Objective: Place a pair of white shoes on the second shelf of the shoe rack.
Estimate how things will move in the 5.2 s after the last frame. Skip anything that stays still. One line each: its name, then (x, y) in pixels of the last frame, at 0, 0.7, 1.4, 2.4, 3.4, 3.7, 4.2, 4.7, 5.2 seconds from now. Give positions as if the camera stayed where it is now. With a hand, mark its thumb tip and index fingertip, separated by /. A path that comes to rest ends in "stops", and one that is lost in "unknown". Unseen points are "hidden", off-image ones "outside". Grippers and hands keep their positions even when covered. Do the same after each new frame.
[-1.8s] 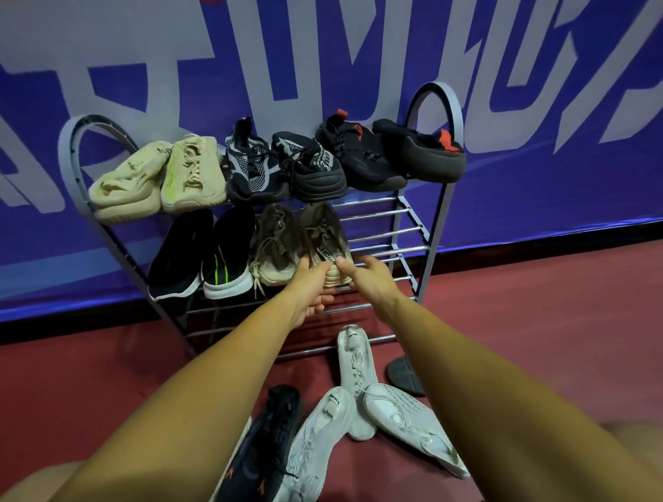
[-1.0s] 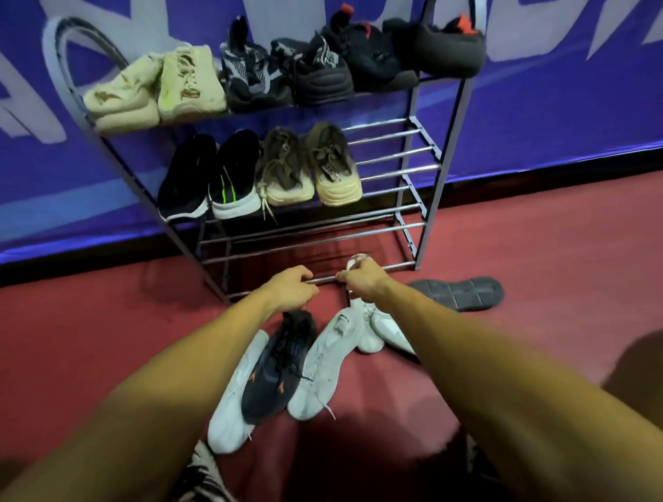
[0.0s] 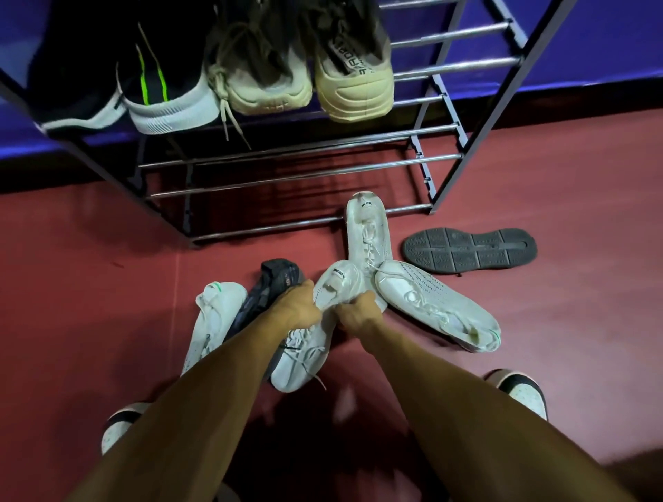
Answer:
white lace-up sneaker: (316, 327) (408, 246) (444, 60) outside (436, 24) stops
left hand: (315, 312)/(313, 296) (379, 243)/(383, 194) (379, 73)/(374, 15) (416, 60)/(416, 19) (373, 228)/(367, 212) (361, 260)/(354, 249) (355, 267)/(350, 255) (363, 259)/(352, 252) (358, 236)/(344, 219)
right hand: (332, 305)/(351, 301) (436, 194)/(451, 189) (487, 63)/(464, 64) (456, 66)/(449, 70) (421, 211)/(422, 222) (400, 247)/(407, 252) (371, 261)/(384, 246) (371, 238)/(397, 239) (378, 198)/(401, 212)

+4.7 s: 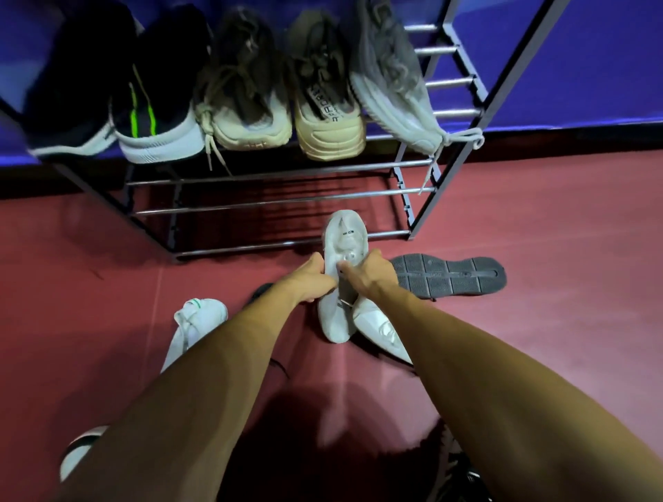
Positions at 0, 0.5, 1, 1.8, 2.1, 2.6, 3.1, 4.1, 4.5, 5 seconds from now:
white lace-up sneaker: (343, 275) (338, 266) (294, 212) (263, 161) (327, 68) (363, 76) (430, 90) (443, 69) stops
left hand: (336, 283)/(326, 275) (323, 264)/(310, 248) (273, 187)/(259, 160) (227, 100)/(243, 104) (212, 38)/(224, 42) (343, 41)/(306, 22) (445, 59)/(419, 47) (441, 136)/(448, 106) (360, 188)/(363, 172) (229, 315)/(232, 296)
right hand: (344, 262)/(370, 263) (342, 230)/(366, 242) (330, 138)/(360, 167) (352, 88)/(357, 123) (428, 50)/(407, 85) (390, 94)/(385, 151) (460, 81)/(439, 134) (448, 121)/(441, 134) (426, 185)/(419, 177) (288, 309)/(303, 299)

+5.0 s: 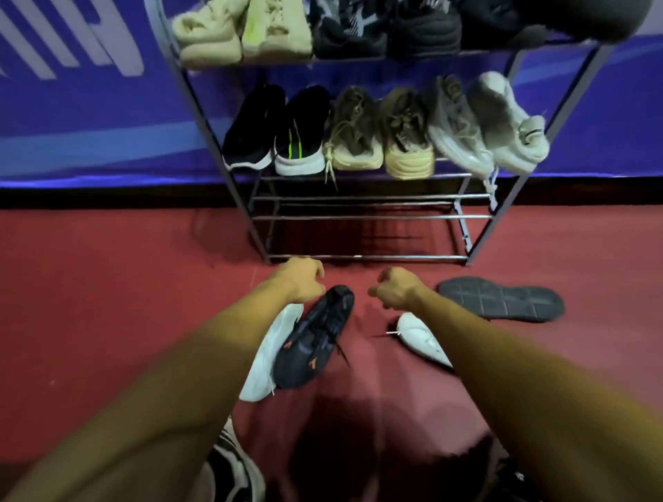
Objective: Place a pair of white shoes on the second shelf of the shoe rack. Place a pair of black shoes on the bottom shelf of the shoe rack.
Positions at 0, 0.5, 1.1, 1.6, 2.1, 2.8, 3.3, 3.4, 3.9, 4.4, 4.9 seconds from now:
black sneaker with orange marks and gray sole: (314, 337) (314, 333) (311, 320) (289, 260) (276, 228) (269, 209) stops
left hand: (321, 288)/(322, 278) (303, 339)/(299, 328) (295, 320)/(297, 314) (269, 258)/(273, 252) (265, 234)/(265, 223) (259, 226)/(260, 209) (267, 242)/(253, 221) (269, 243)/(255, 223) (351, 273)/(351, 260) (441, 308)/(440, 299) (456, 302)/(446, 281)
right hand: (365, 292)/(376, 289) (336, 335)/(349, 333) (321, 326)/(335, 308) (300, 277)/(308, 264) (298, 246)/(296, 226) (281, 205)/(296, 197) (289, 227)/(290, 211) (298, 233)/(297, 215) (387, 273)/(389, 260) (471, 319)/(475, 305) (478, 319)/(485, 305)

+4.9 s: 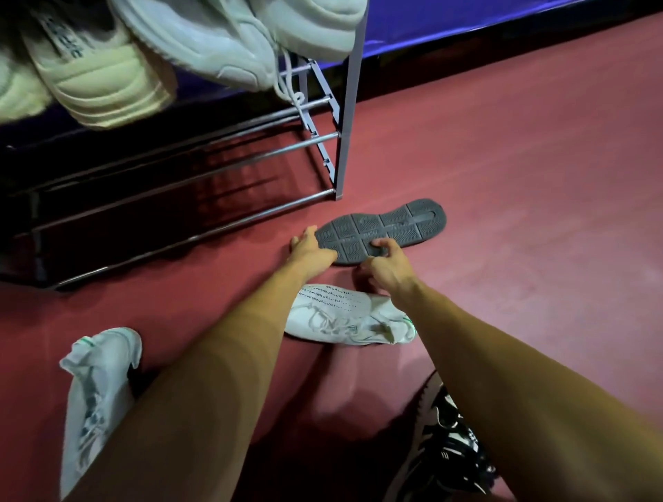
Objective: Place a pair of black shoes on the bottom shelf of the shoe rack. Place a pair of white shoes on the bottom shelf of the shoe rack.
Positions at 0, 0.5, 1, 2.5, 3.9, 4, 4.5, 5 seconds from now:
black sneaker with gray sole: (377, 232) (311, 251) (160, 280) (44, 246) (18, 221) stops
white knit sneaker with green heel stripe: (95, 404) (95, 404) (95, 404) (95, 404) (94, 428) (92, 431) (112, 418) (109, 418)
left hand: (333, 257)/(318, 229) (274, 245)/(261, 259) (107, 291)/(102, 279) outside/(18, 238) (62, 369)/(66, 351) (73, 380)/(76, 357) (78, 394)/(75, 390) (84, 404)/(83, 393)
right hand: (363, 269)/(367, 247) (305, 261)/(322, 242) (138, 248)/(175, 257) (78, 261)/(73, 222) (71, 358)/(98, 333) (77, 377)/(102, 353) (109, 383)/(134, 363) (111, 384)/(130, 370)

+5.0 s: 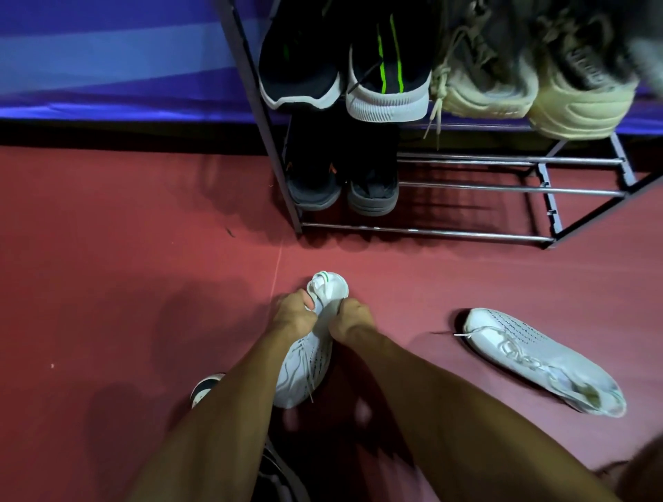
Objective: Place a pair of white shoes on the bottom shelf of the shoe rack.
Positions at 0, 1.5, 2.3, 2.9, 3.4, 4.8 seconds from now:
white knit sneaker with green heel stripe: (312, 338) (472, 258) (453, 187) (435, 172) stops
white knit sneaker with green heel stripe: (545, 361) (545, 361) (545, 361) (545, 361) (545, 361) (564, 359)
left hand: (309, 319)/(314, 310) (432, 285)/(424, 273) (439, 238)/(417, 196) (432, 219)/(403, 181) (435, 243)/(412, 191) (513, 362)/(514, 356)
right hand: (333, 314)/(339, 310) (517, 307)/(512, 275) (465, 249)/(474, 210) (442, 204)/(448, 190) (451, 236)/(455, 219) (540, 374)/(530, 365)

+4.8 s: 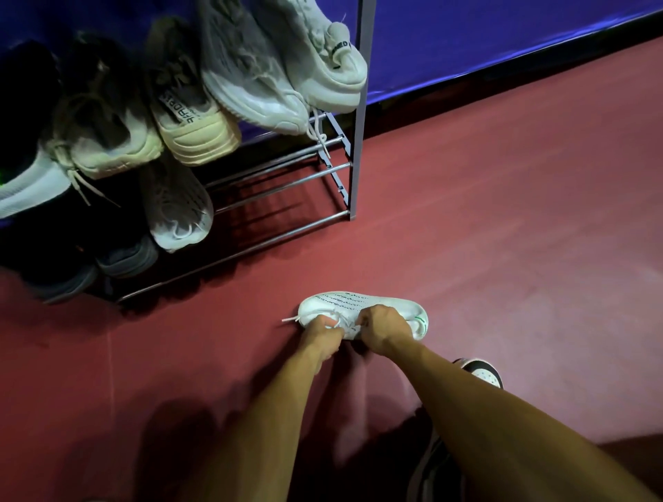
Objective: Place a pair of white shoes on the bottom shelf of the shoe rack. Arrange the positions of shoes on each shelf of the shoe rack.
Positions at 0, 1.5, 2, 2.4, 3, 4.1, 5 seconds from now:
white knit sneaker with green heel stripe: (360, 315) (241, 301) (243, 237) (229, 213) (225, 198) (171, 211) (171, 211)
left hand: (342, 332)/(341, 327) (194, 283)/(204, 270) (229, 246)/(220, 229) (234, 240)/(239, 220) (233, 214)/(211, 201) outside unknown
right hand: (364, 331)/(360, 326) (283, 317)/(272, 305) (289, 258)/(271, 248) (260, 207)/(257, 193) (257, 206)/(244, 185) outside outside

